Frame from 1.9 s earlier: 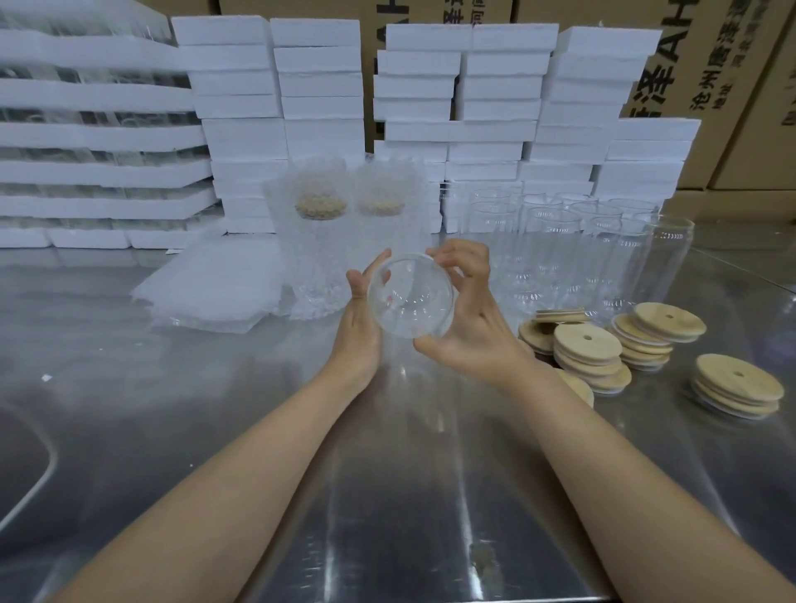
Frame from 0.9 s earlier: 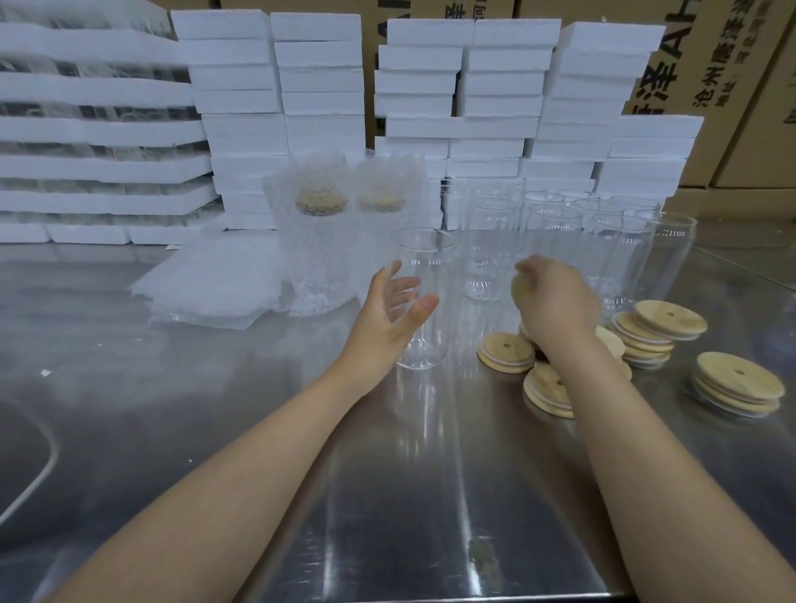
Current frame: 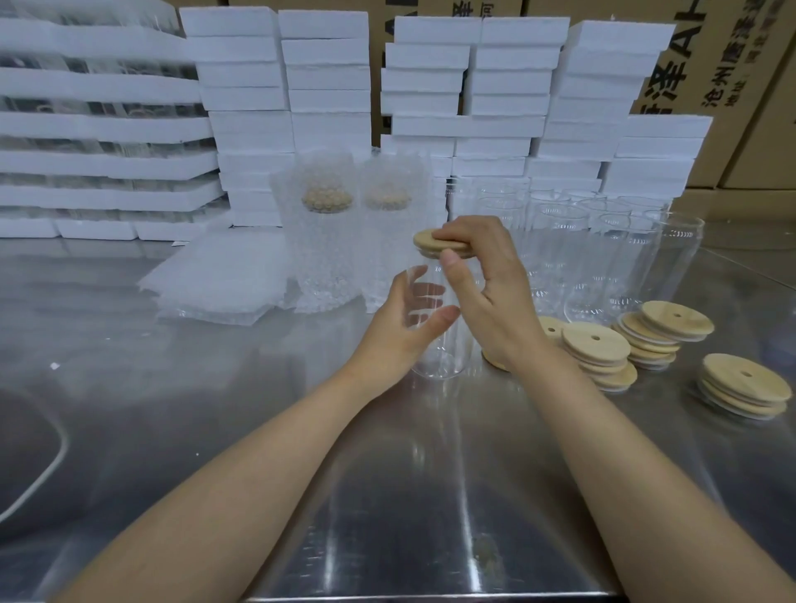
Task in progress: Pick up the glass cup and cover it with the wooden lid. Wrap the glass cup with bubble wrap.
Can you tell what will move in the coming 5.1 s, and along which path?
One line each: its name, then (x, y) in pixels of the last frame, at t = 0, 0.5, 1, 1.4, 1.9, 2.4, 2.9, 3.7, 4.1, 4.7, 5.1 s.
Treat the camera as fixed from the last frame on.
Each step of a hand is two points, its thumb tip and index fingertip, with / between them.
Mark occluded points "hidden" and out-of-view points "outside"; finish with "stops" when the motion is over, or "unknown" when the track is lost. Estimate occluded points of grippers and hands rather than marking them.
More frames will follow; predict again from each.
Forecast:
clear glass cup: (442, 311) (430, 305) (421, 304) (448, 300) (504, 250) (451, 270) (421, 286) (473, 258) (379, 296) (412, 286) (406, 295)
round wooden lid: (445, 242) (434, 239) (424, 238) (453, 234) (578, 231) (508, 250) (479, 271) (545, 232) (428, 267) (423, 222) (407, 233)
bubble wrap pouch: (221, 270) (221, 270) (201, 265) (294, 277) (328, 304) (312, 305) (329, 299) (411, 293) (377, 300) (436, 271) (419, 290)
bubble wrap pouch: hidden hidden hidden hidden (247, 347) (230, 357) (216, 390) stops
left hand: (460, 302)/(431, 268) (269, 262)/(259, 238) (255, 271)/(260, 270) (392, 299)/(379, 271) (392, 316)/(391, 325) (367, 247)/(384, 259) (437, 321)/(422, 234) (442, 287)/(394, 211) (446, 305)/(406, 215) (382, 235)/(367, 213) (380, 242)/(397, 239)
right hand: (449, 245)/(430, 236) (409, 303)/(458, 232) (400, 303)/(450, 229) (424, 290)/(486, 217) (504, 234)/(576, 247) (442, 262)/(516, 262) (420, 279)/(482, 284) (489, 236)/(545, 231) (432, 276)/(436, 281) (381, 313)/(443, 253) (425, 270)/(440, 231)

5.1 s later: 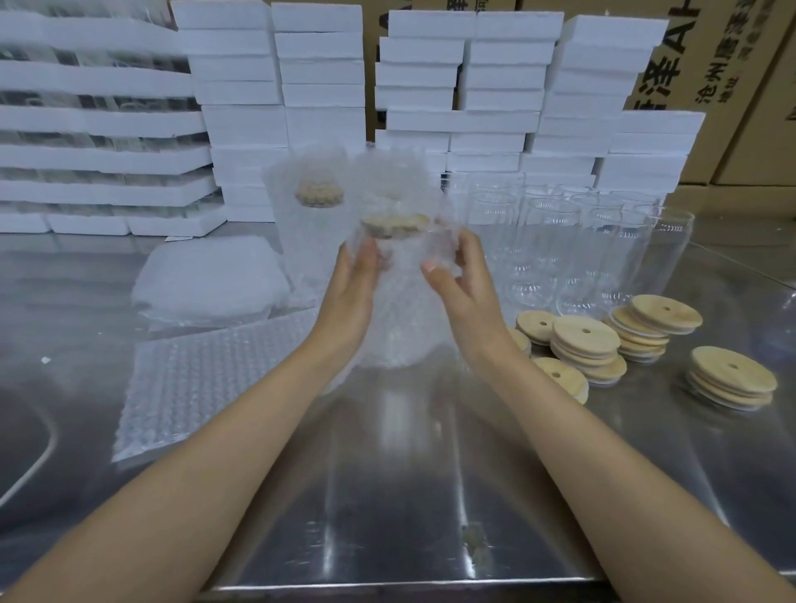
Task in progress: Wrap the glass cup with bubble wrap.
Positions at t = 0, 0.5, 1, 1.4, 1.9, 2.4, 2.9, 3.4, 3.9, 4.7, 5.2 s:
clear glass cup: (398, 288) (394, 288) (369, 260) (426, 275) (414, 285) (412, 293) (416, 294) (380, 271) (370, 263) (356, 250) (356, 250)
round wooden lid: (397, 225) (390, 218) (352, 193) (439, 210) (420, 221) (418, 229) (426, 230) (382, 214) (371, 205) (355, 206) (355, 206)
bubble wrap pouch: (400, 276) (403, 272) (373, 246) (431, 263) (417, 268) (416, 279) (416, 277) (382, 253) (375, 244) (355, 236) (355, 236)
left hand: (371, 235)/(389, 233) (398, 270)/(386, 250) (368, 235)/(357, 222) (370, 240)/(399, 268) (355, 315)/(369, 325) (351, 226)/(375, 245) (410, 296)/(396, 252) (372, 281)/(353, 241) (386, 291)/(322, 238) (389, 292)/(389, 296) (375, 288)/(370, 256)
right hand: (416, 263)/(432, 225) (485, 222)/(452, 232) (409, 268)/(424, 241) (417, 283)/(442, 244) (399, 301)/(432, 246) (501, 222)/(456, 234) (426, 269)/(439, 239) (410, 272)/(412, 251) (398, 295)/(400, 268) (379, 332)/(372, 334) (374, 339)/(363, 327)

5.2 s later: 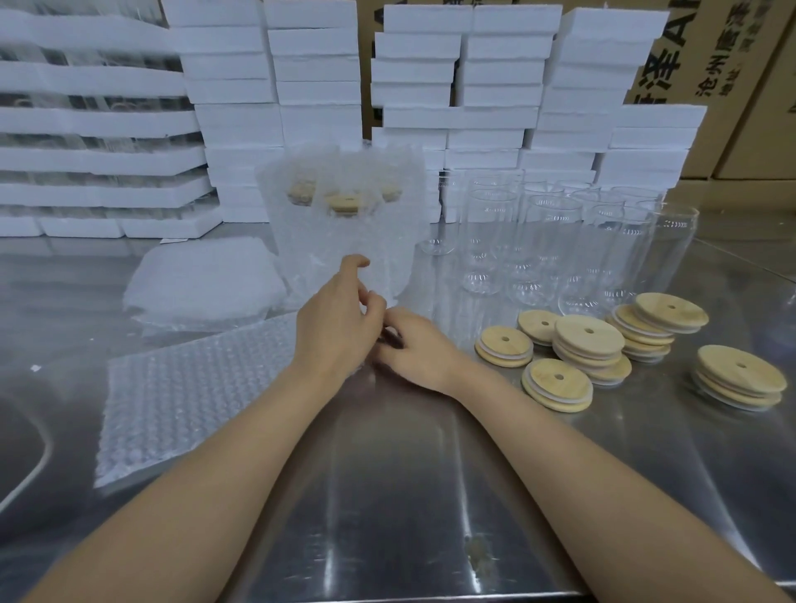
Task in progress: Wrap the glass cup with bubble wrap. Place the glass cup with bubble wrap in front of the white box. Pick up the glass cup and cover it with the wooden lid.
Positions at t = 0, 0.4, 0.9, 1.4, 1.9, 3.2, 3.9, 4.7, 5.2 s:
clear glass cup: (439, 216) (439, 216) (427, 211) (438, 158) (442, 264) (424, 265) (433, 270) (440, 272) (427, 284)
left hand: (372, 290)/(367, 256) (372, 295)/(372, 238) (389, 315)/(402, 283) (380, 320)/(394, 287) (358, 246)/(407, 258) (398, 274)/(393, 269) (431, 304)/(385, 256) (384, 273)/(391, 264) (383, 306)/(396, 304)
right hand: (372, 341)/(361, 329) (433, 247)/(429, 219) (425, 188)/(428, 181) (430, 113)/(433, 92) (440, 168)/(433, 149) (459, 254)/(427, 252) (447, 264)/(439, 246) (410, 292)/(448, 239) (386, 319)/(440, 247)

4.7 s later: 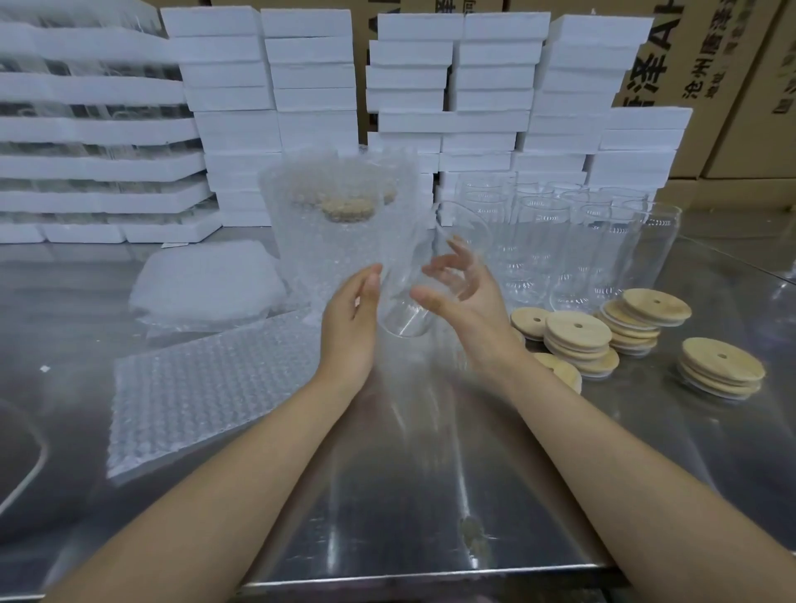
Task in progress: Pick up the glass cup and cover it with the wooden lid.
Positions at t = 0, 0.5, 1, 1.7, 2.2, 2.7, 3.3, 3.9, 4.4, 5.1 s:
bubble wrap pouch: (214, 385) (214, 385) (206, 388) (313, 403) (334, 391) (333, 353) (285, 394) (146, 395) stops
clear glass cup: (433, 270) (421, 281) (431, 283) (450, 271) (463, 269) (428, 285) (434, 285) (423, 289) (452, 301) (440, 299)
round wooden lid: (509, 339) (509, 339) (509, 339) (509, 339) (509, 339) (509, 339) (509, 339) (493, 337) (523, 212) (442, 234)
left hand: (380, 273)/(387, 264) (380, 305)/(392, 303) (342, 333)/(316, 331) (388, 340)/(381, 348) (399, 340)/(403, 340) (343, 273)/(345, 298) (367, 352)/(336, 337) (422, 293)/(394, 275) (459, 343)/(423, 283) (453, 335)/(413, 278)
right hand: (406, 290)/(441, 240) (383, 317)/(433, 247) (474, 241)/(408, 265) (491, 239)/(439, 256) (486, 238)/(478, 249) (411, 278)/(470, 243) (408, 286)/(467, 221) (481, 340)/(479, 329) (520, 214)/(554, 175) (432, 256)/(436, 230)

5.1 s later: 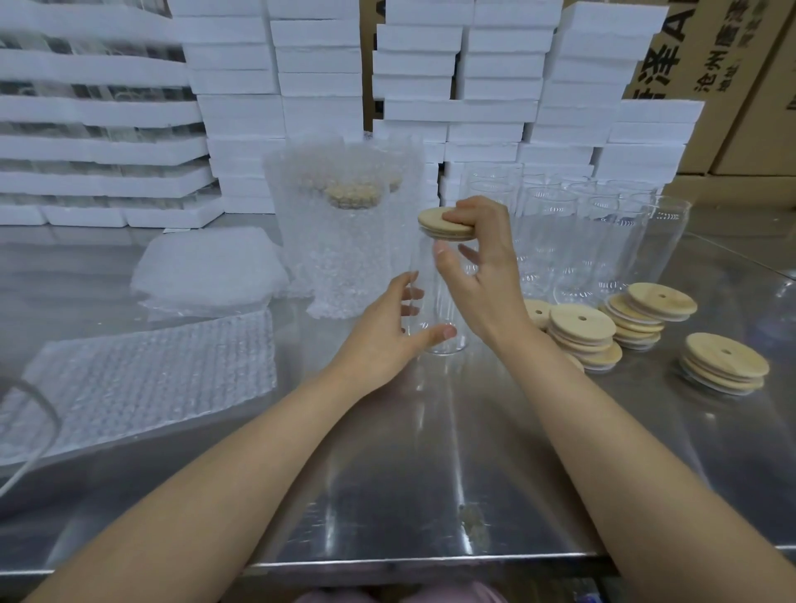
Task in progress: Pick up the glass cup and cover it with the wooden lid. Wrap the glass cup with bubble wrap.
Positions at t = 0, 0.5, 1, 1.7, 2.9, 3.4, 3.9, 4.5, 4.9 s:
bubble wrap pouch: (147, 378) (136, 378) (227, 371) (252, 381) (381, 316) (378, 310) (395, 293) (379, 289) (383, 292)
clear glass cup: (444, 288) (439, 284) (443, 281) (463, 275) (467, 250) (423, 279) (429, 274) (368, 283) (382, 287)
round wooden lid: (448, 223) (445, 219) (452, 218) (490, 215) (533, 215) (481, 248) (494, 244) (399, 249) (387, 211)
left hand: (456, 325)/(417, 267) (299, 305)/(265, 309) (390, 327)/(353, 332) (377, 341)/(345, 352) (397, 248)/(395, 230) (437, 314)/(424, 227) (418, 317)/(386, 221) (418, 307)/(369, 186) (359, 253)/(376, 241)
right hand: (438, 244)/(442, 218) (419, 269)/(454, 205) (422, 263)/(468, 205) (445, 247)/(501, 209) (475, 219)/(536, 224) (443, 243)/(479, 255) (460, 233)/(488, 246) (411, 246)/(397, 244) (411, 269)/(388, 249)

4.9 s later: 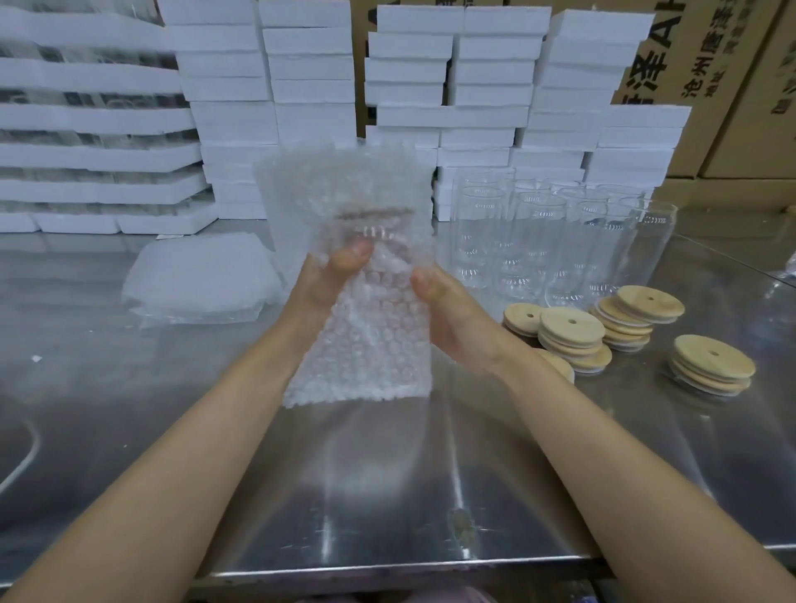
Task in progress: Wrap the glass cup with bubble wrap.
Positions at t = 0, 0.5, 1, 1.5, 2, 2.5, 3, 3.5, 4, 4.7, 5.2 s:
clear glass cup: (344, 252) (344, 252) (344, 252) (344, 252) (344, 252) (344, 252) (344, 252) (344, 252) (344, 252) (322, 245) (328, 251)
round wooden lid: (340, 201) (340, 201) (340, 201) (340, 201) (340, 201) (340, 201) (340, 201) (340, 201) (340, 201) (320, 194) (323, 196)
bubble wrap pouch: (340, 233) (340, 233) (340, 233) (340, 233) (340, 233) (340, 233) (340, 233) (340, 233) (340, 233) (316, 229) (323, 236)
bubble wrap pouch: (369, 298) (406, 278) (406, 266) (392, 250) (414, 274) (404, 270) (378, 253) (468, 239) (419, 235) (386, 225) (387, 230)
clear glass cup: (373, 292) (398, 294) (402, 289) (385, 269) (408, 294) (401, 293) (379, 269) (462, 264) (417, 255) (383, 245) (385, 248)
round wooden lid: (374, 218) (389, 229) (395, 221) (373, 201) (414, 228) (402, 228) (381, 204) (478, 211) (418, 199) (383, 191) (384, 192)
left hand: (349, 259)/(367, 247) (416, 280)/(384, 228) (428, 330)/(393, 264) (423, 319)/(390, 262) (428, 324)/(395, 256) (411, 312)/(386, 263) (411, 280)/(369, 250) (384, 272)/(377, 234) (371, 284)/(287, 242) (350, 278)/(284, 225) (363, 277)/(300, 220)
right hand: (400, 274)/(379, 254) (442, 242)/(416, 251) (441, 304)/(426, 304) (446, 305)/(434, 306) (472, 248)/(444, 261) (459, 237)/(465, 228) (401, 284)/(417, 249) (433, 271)/(504, 234) (394, 253)/(454, 208) (361, 247)/(415, 199) (408, 269)/(422, 246)

